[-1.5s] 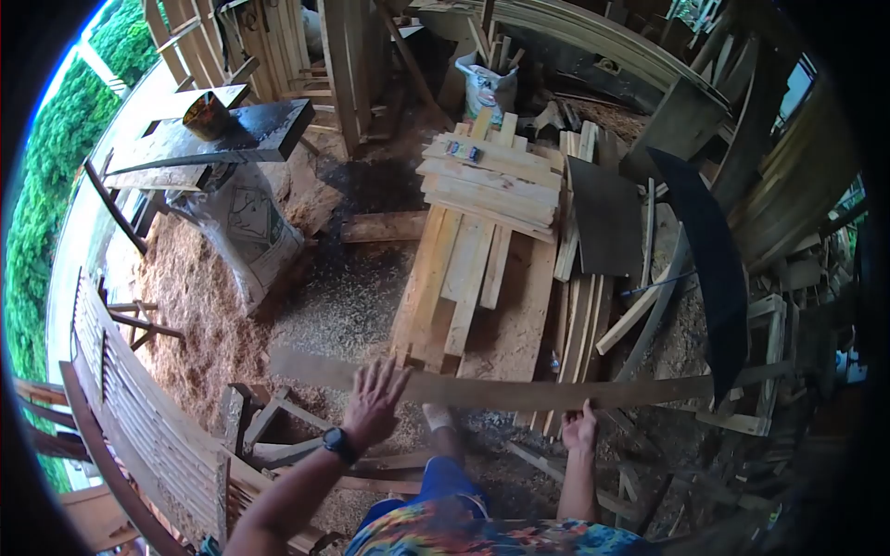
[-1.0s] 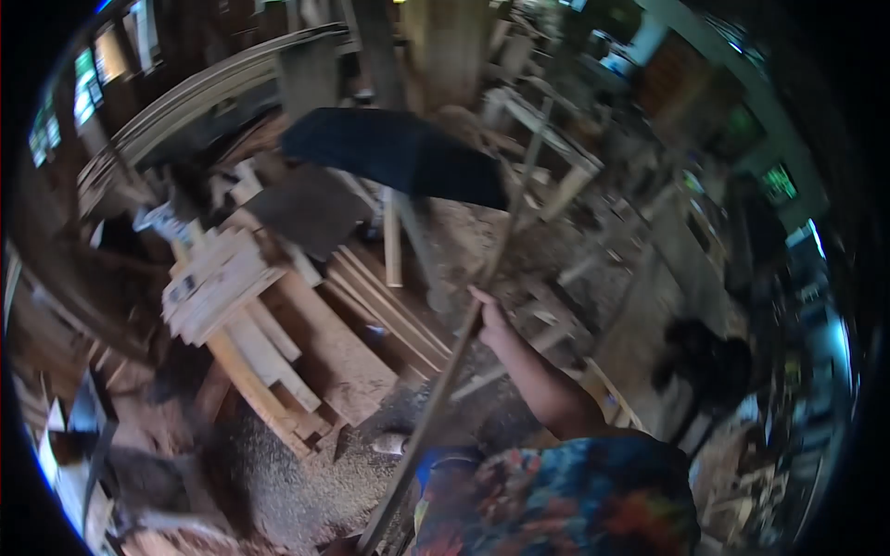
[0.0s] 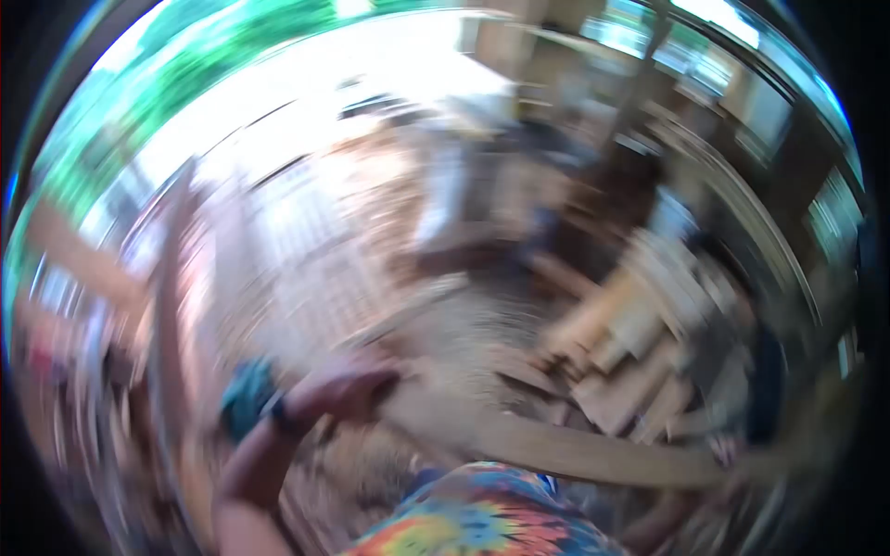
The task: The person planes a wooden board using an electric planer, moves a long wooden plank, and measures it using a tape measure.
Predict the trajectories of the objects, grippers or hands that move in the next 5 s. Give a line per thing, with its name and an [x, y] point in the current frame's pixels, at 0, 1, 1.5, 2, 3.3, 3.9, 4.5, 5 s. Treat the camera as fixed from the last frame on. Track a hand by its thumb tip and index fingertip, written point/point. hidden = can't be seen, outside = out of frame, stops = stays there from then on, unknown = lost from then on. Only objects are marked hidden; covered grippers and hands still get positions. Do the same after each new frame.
long thin wooden plank: [598, 456] [328, 463] [197, 492] hidden hidden [129, 372] stops
left hand: [382, 402]/[403, 382] outside/[264, 542] outside unknown
right hand: [737, 439]/[731, 426] [479, 256]/[410, 186] [155, 432]/[150, 392] unknown

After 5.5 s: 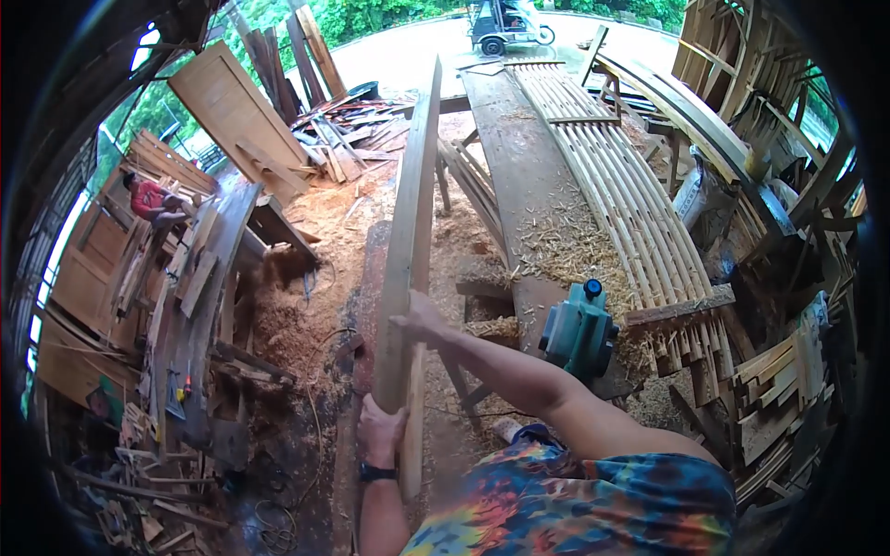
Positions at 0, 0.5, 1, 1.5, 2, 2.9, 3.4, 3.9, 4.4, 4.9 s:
long thin wooden plank: [407, 229] [404, 228] [401, 226] [399, 235] [392, 276] [387, 282] [391, 261] [396, 263] [406, 235] [411, 191]
left hand: [406, 407]/[373, 398] [404, 417]/[373, 415] [406, 419]/[374, 409] [405, 422]/[374, 411] [401, 433]/[365, 410] [401, 440]/[367, 427] [402, 440]/[370, 427] [403, 439]/[368, 426] [404, 369]/[367, 343] [417, 214]/[393, 206]
right hand: [392, 318]/[407, 298] [375, 294]/[419, 269] [377, 294]/[420, 268] [377, 296]/[419, 268] [389, 292]/[419, 273] [454, 429]/[466, 407] [451, 436]/[461, 412] [452, 434]/[459, 413] [497, 354]/[505, 329] [556, 317]/[556, 299]

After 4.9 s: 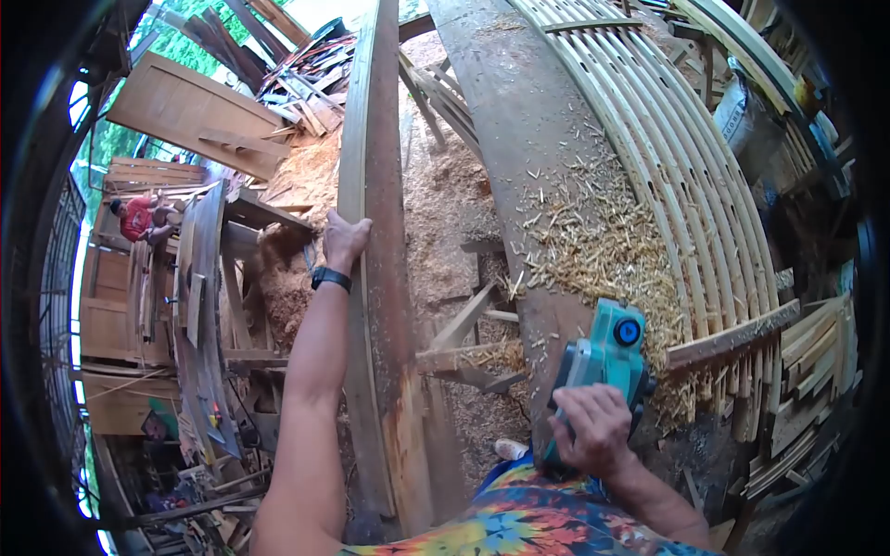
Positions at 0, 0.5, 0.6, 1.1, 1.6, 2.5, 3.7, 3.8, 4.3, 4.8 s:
long thin wooden plank: [353, 188] [354, 157] [353, 156] [354, 161] [355, 161] [357, 156] [362, 298] [362, 308] [370, 347] [359, 339]
left hand: [367, 221]/[336, 215] [367, 190]/[338, 192] [369, 191]/[339, 192] [368, 191]/[341, 197] [368, 192]/[343, 196] [369, 192]/[337, 193] [381, 382]/[347, 365] [382, 396]/[348, 377] [387, 437]/[371, 423] [385, 445]/[369, 428]
right hand: [560, 418]/[563, 394] [559, 417]/[561, 400] [560, 415]/[562, 398] [558, 416]/[559, 402] [556, 416]/[557, 402] [551, 417]/[550, 404] [558, 395]/[565, 381] [558, 393]/[566, 377] [560, 379]/[572, 360] [561, 376]/[574, 360]

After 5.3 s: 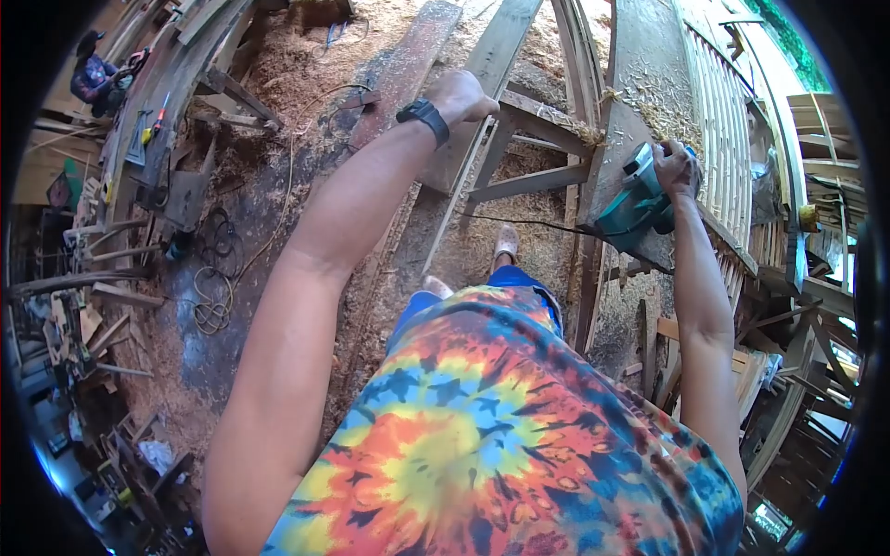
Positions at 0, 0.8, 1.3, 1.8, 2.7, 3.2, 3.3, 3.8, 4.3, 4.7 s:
long thin wooden plank: [506, 31] [509, 28] [509, 28] [513, 49] outside outside outside outside outside outside
left hand: [492, 106]/[463, 96] [378, 149]/[352, 151] [342, 297]/[338, 308] [279, 241]/[277, 251] [358, 26]/[354, 31] [339, 29]/[334, 37] [345, 22]/[340, 27] outside outside outside
right hand: [655, 145]/[662, 145] [658, 149]/[662, 145] [497, 89]/[528, 70] [448, 97]/[501, 78] outside outside outside outside outside outside

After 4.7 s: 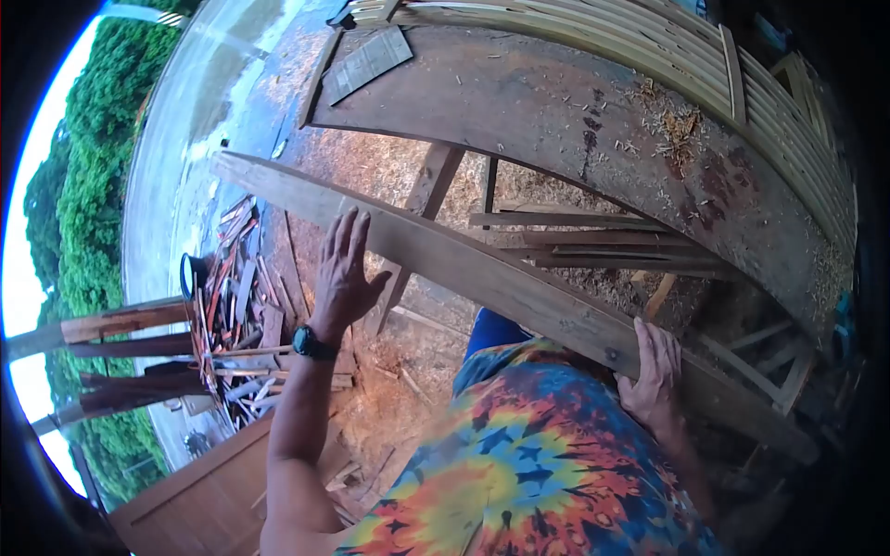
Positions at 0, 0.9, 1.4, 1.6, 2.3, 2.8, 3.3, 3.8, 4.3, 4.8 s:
long thin wooden plank: [508, 288] [478, 289] [524, 311] [525, 311] [521, 309] [492, 289] [487, 288] [492, 283] [522, 270] [549, 161]
left hand: [384, 272]/[366, 214] [350, 232]/[367, 195] [350, 234]/[367, 193] [349, 235]/[366, 193] [346, 237]/[365, 196] [357, 228]/[369, 204] [361, 229]/[370, 207] [361, 227]/[367, 208] [360, 218]/[361, 201] [397, 167]/[397, 122]
right hand: [629, 375]/[642, 319] [599, 364]/[621, 315] [602, 369]/[625, 320] [601, 370]/[624, 321] [606, 370]/[624, 321] [603, 362]/[638, 319] [605, 365]/[625, 311] [608, 368]/[629, 316] [619, 366]/[643, 315] [641, 289]/[655, 227]

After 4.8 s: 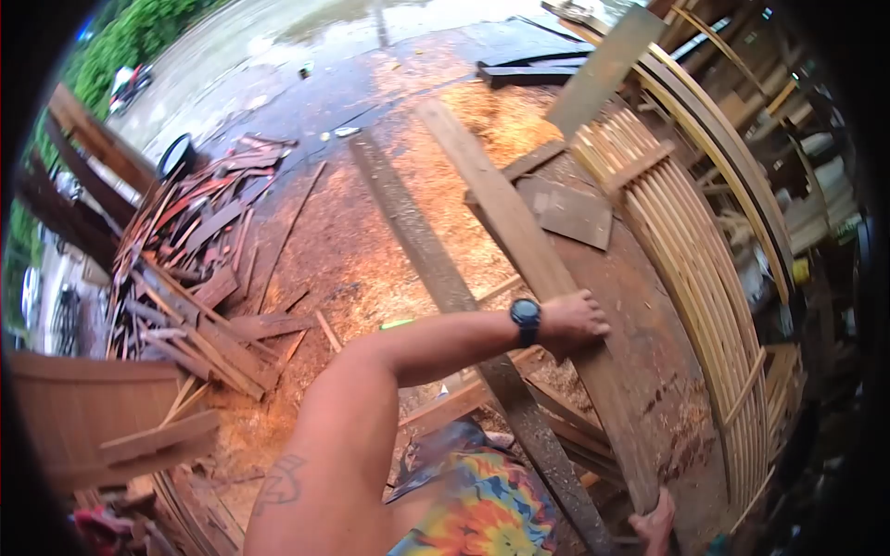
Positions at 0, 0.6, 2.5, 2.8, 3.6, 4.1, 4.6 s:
long thin wooden plank: [601, 378] [625, 427] [654, 549] [654, 549] [654, 549] hidden hidden
left hand: [561, 359]/[596, 333] [526, 288]/[560, 264] [613, 543]/[634, 531] outside outside outside outside
right hand: [634, 515]/[659, 484] [636, 441]/[651, 419] outside outside outside outside outside

